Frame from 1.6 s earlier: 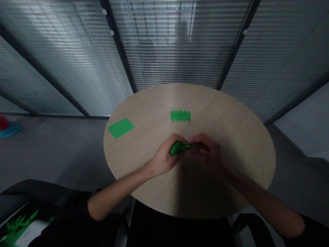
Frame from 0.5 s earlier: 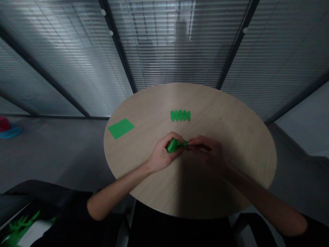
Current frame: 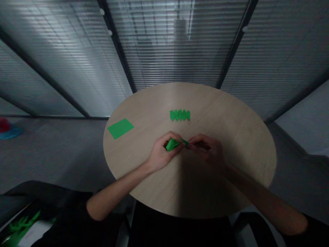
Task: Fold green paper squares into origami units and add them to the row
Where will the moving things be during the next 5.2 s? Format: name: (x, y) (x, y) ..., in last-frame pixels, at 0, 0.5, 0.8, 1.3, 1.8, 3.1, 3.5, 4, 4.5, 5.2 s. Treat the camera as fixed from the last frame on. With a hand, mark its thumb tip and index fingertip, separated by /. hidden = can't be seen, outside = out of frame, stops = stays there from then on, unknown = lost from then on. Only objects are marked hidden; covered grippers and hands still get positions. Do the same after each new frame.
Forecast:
partly folded green origami paper: (174, 144) (173, 143) (173, 143) (174, 144) (173, 143) (174, 145) (175, 145) (178, 145) (179, 146) (182, 145)
left hand: (184, 145)/(182, 145) (184, 144)/(180, 144) (183, 142)/(179, 143) (183, 144)/(180, 145) (182, 142)/(179, 143) (183, 146)/(181, 145) (183, 147)/(182, 143) (184, 153)/(189, 136) (182, 154)/(192, 136) (182, 151)/(188, 138)
right hand: (188, 146)/(190, 146) (187, 145)/(187, 146) (188, 144)/(188, 146) (187, 147)/(186, 147) (191, 142)/(187, 148) (185, 147)/(185, 149) (185, 147)/(186, 150) (187, 145)/(187, 149) (185, 149)/(185, 153) (186, 146)/(187, 150)

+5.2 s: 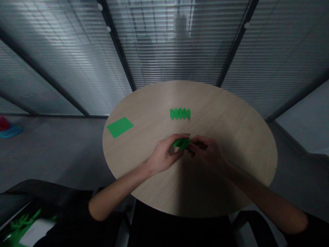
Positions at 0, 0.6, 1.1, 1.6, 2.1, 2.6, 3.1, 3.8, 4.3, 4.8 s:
partly folded green origami paper: (182, 143) (185, 145) (186, 141) (183, 140) (185, 143) (188, 144) (192, 146) (187, 141) (189, 142) (186, 139)
left hand: (182, 150)/(188, 137) (183, 152)/(191, 138) (184, 150)/(188, 140) (178, 137)/(178, 139) (183, 143)/(184, 143) (180, 143)/(182, 133) (183, 149)/(186, 146) (179, 144)/(181, 144) (182, 148)/(184, 145) (182, 150)/(184, 143)
right hand: (186, 144)/(188, 149) (186, 145)/(187, 147) (186, 143)/(187, 146) (189, 141)/(191, 136) (187, 144)/(187, 139) (190, 140)/(188, 137) (190, 139)/(187, 137) (188, 147)/(186, 143) (190, 145)/(189, 143) (192, 145)/(189, 130)

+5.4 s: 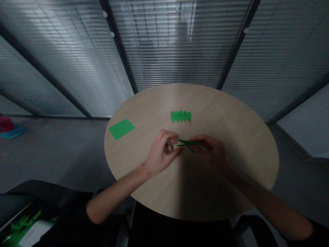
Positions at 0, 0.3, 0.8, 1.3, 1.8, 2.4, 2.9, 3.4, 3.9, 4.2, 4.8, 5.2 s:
partly folded green origami paper: (188, 144) (189, 144) (190, 145) (189, 146) (189, 146) (189, 147) (190, 149) (190, 151) (190, 150) (188, 144) (188, 145) (188, 147)
left hand: (183, 148)/(179, 139) (181, 147)/(181, 145) (182, 149)/(180, 144) (181, 145)/(180, 144) (180, 145)/(181, 141) (180, 146)/(181, 146) (179, 148)/(182, 147) (180, 149)/(181, 149) (181, 146)/(179, 147) (178, 141)/(175, 139) (182, 151)/(185, 144) (180, 147)/(183, 146)
right hand: (190, 146)/(190, 142) (191, 146)/(190, 142) (190, 147)/(189, 144) (190, 147)/(189, 145) (190, 148)/(188, 146) (189, 148)/(188, 145) (189, 148)/(190, 150) (188, 148)/(188, 151) (188, 146)/(189, 149) (192, 140)/(191, 145) (191, 141)/(186, 138) (187, 150)/(185, 145)

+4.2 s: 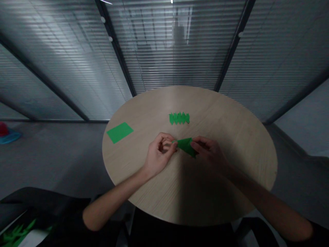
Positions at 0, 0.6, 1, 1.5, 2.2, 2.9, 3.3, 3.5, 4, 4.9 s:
left hand: (177, 144)/(173, 142) (181, 153)/(184, 146) (179, 150)/(182, 149) (177, 148)/(178, 148) (178, 151)/(180, 152) (181, 153)/(185, 152) (183, 154)/(184, 150) (180, 152)/(182, 151) (180, 153)/(181, 152) (180, 152)/(179, 151)
right hand: (190, 142)/(190, 147) (190, 143)/(185, 140) (186, 152)/(184, 148) (186, 150)/(186, 140) (192, 142)/(188, 140) (193, 150)/(188, 147) (191, 152)/(185, 150) (190, 153)/(186, 149) (190, 149)/(189, 149) (192, 147)/(192, 147)

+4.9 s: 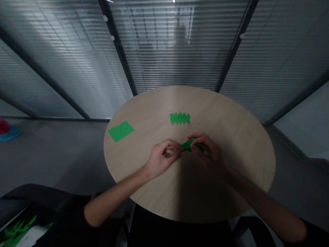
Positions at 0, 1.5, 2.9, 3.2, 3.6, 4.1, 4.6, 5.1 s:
left hand: (180, 152)/(179, 151) (185, 153)/(180, 150) (185, 152)/(177, 152) (186, 151)/(179, 149) (183, 151)/(178, 150) (182, 150)/(178, 151) (183, 150)/(179, 150) (189, 154)/(187, 151)

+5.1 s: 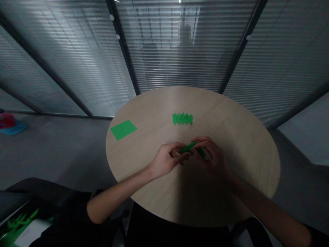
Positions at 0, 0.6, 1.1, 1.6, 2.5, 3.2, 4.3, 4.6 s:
left hand: (191, 155)/(189, 152) (189, 153)/(193, 154) (188, 154)/(191, 154) (187, 154)/(190, 154) (181, 144)/(190, 151) (181, 144)/(187, 155) (188, 152)/(186, 153) (189, 153)/(187, 153)
right hand: (194, 150)/(194, 150) (193, 148)/(195, 151) (193, 148)/(195, 151) (191, 149)/(191, 141) (196, 147)/(196, 146) (195, 145)/(197, 145) (191, 150)/(192, 146) (190, 150)/(191, 146)

